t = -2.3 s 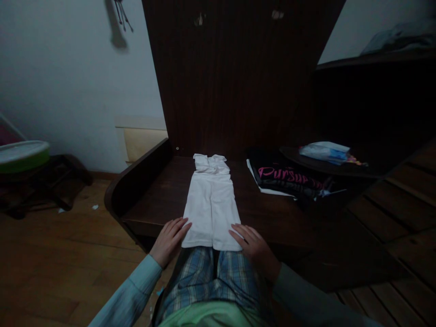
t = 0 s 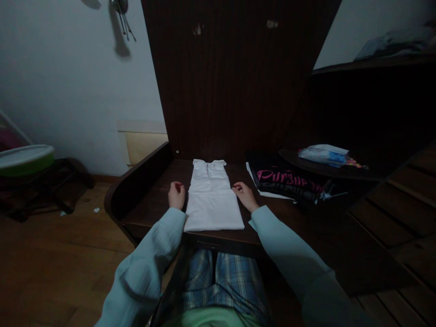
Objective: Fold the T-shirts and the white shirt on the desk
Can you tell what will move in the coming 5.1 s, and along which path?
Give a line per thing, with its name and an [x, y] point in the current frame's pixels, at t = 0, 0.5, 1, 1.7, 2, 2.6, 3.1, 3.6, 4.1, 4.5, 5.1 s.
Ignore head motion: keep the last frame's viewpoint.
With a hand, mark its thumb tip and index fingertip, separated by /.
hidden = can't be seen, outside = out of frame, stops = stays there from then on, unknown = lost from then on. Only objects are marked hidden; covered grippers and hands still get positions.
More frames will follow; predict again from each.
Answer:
white T-shirt: [213, 198] [210, 198] [211, 199] [213, 206] [212, 205] [213, 203] [219, 203] [222, 211] [217, 206] [215, 207] [214, 204]
left hand: [183, 188]/[182, 187] [185, 225]/[183, 231] [184, 227]/[181, 236] [182, 243]/[191, 225] [179, 242]/[193, 226] [192, 236]/[199, 228] [225, 221]/[222, 227] [192, 187]/[192, 183] [171, 195]/[168, 198] [156, 201]/[155, 203] [155, 193]/[147, 196]
right hand: [234, 189]/[234, 189] [239, 222]/[243, 229] [237, 225]/[245, 234] [243, 245]/[237, 226] [240, 243]/[234, 229] [251, 233]/[240, 228] [269, 222]/[261, 219] [246, 227]/[245, 216] [249, 218]/[242, 202] [249, 219]/[242, 206] [242, 243]/[233, 235]

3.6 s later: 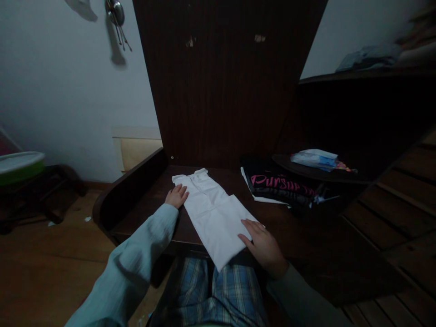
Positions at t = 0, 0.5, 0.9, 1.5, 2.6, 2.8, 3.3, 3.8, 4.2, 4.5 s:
white T-shirt: [217, 216] [212, 212] [210, 212] [208, 209] [221, 213] [220, 213] [226, 215] [227, 216] [188, 198] [186, 204]
left hand: [187, 192]/[187, 187] [164, 201]/[162, 204] [149, 207]/[148, 209] [148, 199]/[141, 203] [236, 243]/[247, 234] [235, 245]/[243, 240] [244, 256]/[249, 242] [206, 225]/[210, 211] [210, 217]/[203, 215] [171, 212]/[169, 214]
right hand: [241, 233]/[240, 221] [244, 223]/[237, 207] [244, 224]/[237, 211] [237, 249]/[228, 241] [257, 201]/[256, 202] [249, 203]/[250, 199] [260, 201]/[257, 200] [255, 232]/[253, 231] [245, 225]/[243, 227] [229, 211]/[228, 211]

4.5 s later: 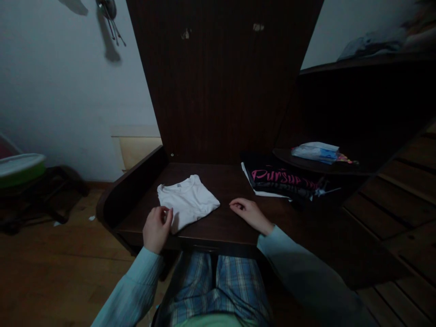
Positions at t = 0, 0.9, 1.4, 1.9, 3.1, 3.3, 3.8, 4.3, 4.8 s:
white T-shirt: [187, 202] [215, 203] [215, 205] [215, 205] [214, 205] [214, 206] [214, 206] [213, 210] [214, 213]
left hand: [173, 209]/[172, 212] [196, 215]/[195, 220] [198, 220]/[199, 221] [195, 221]/[198, 223] [189, 225]/[182, 228] [193, 232]/[189, 225] [196, 230]/[191, 210] [195, 231]/[195, 227] [191, 205]/[189, 200]
right hand: [231, 207]/[229, 208] [237, 213]/[241, 213] [240, 208]/[242, 211] [239, 210]/[238, 210] [248, 217]/[253, 218] [246, 215]/[245, 216] [244, 211]/[247, 215] [244, 217]/[250, 219] [231, 196]/[236, 195]

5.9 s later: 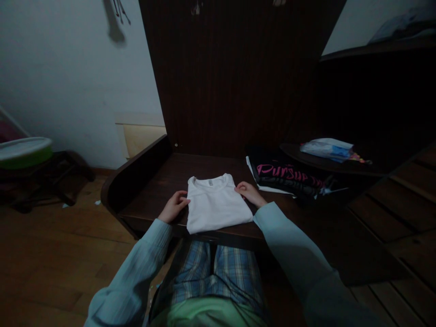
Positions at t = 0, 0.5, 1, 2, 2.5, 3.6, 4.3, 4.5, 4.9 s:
left hand: [191, 200]/[186, 195] [185, 195]/[181, 191] [187, 206]/[187, 196] [187, 185]/[184, 182] [191, 181]/[190, 180] [194, 180]/[189, 185] [196, 181]/[191, 182] [200, 183]/[196, 186] [193, 178]/[190, 183]
right hand: [233, 189]/[238, 190] [233, 190]/[237, 191] [234, 191]/[237, 191] [234, 191]/[238, 191] [232, 178]/[234, 180] [230, 181]/[231, 181] [233, 180]/[232, 180] stops

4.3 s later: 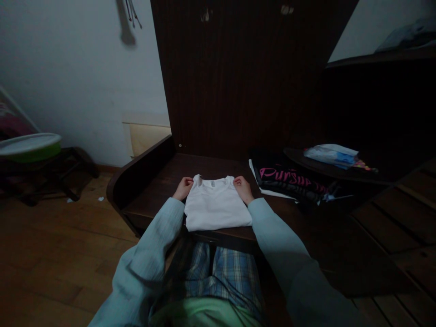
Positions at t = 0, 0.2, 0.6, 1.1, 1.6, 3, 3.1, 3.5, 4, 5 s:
white T-shirt: [217, 204] [217, 205] [216, 203] [216, 204] [216, 203] [219, 193] [220, 193] [220, 193] [221, 195] [221, 200]
left hand: [199, 181]/[194, 182] [202, 183]/[198, 187] [195, 178]/[192, 183] [191, 180]/[187, 184] [191, 182]/[186, 182] [196, 184]/[192, 179] [196, 188]/[192, 183] [195, 191]/[194, 189] [195, 201]/[198, 200] [201, 222]/[212, 215]
right hand: [235, 182]/[235, 182] [234, 183]/[233, 183] [236, 180]/[234, 180] [234, 184]/[230, 179] [232, 183]/[233, 175] [244, 185]/[249, 191] [240, 192]/[247, 198] [241, 197]/[249, 201] [244, 212]/[244, 211] [243, 227]/[231, 222]

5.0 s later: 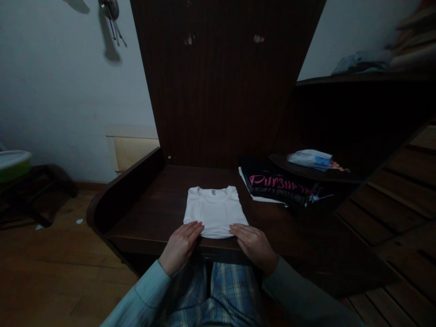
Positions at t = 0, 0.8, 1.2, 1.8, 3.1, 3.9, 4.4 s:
left hand: [195, 238]/[207, 229] [213, 220]/[209, 209] [204, 199]/[201, 190] [184, 197]/[183, 198] [190, 234]/[184, 213] [194, 241]/[187, 211] [189, 237]/[184, 216]
right hand: [239, 238]/[226, 234] [215, 224]/[217, 206] [221, 201]/[227, 188] [239, 200]/[239, 199] [233, 208]/[234, 199] [234, 205]/[235, 198] [234, 205]/[236, 198]

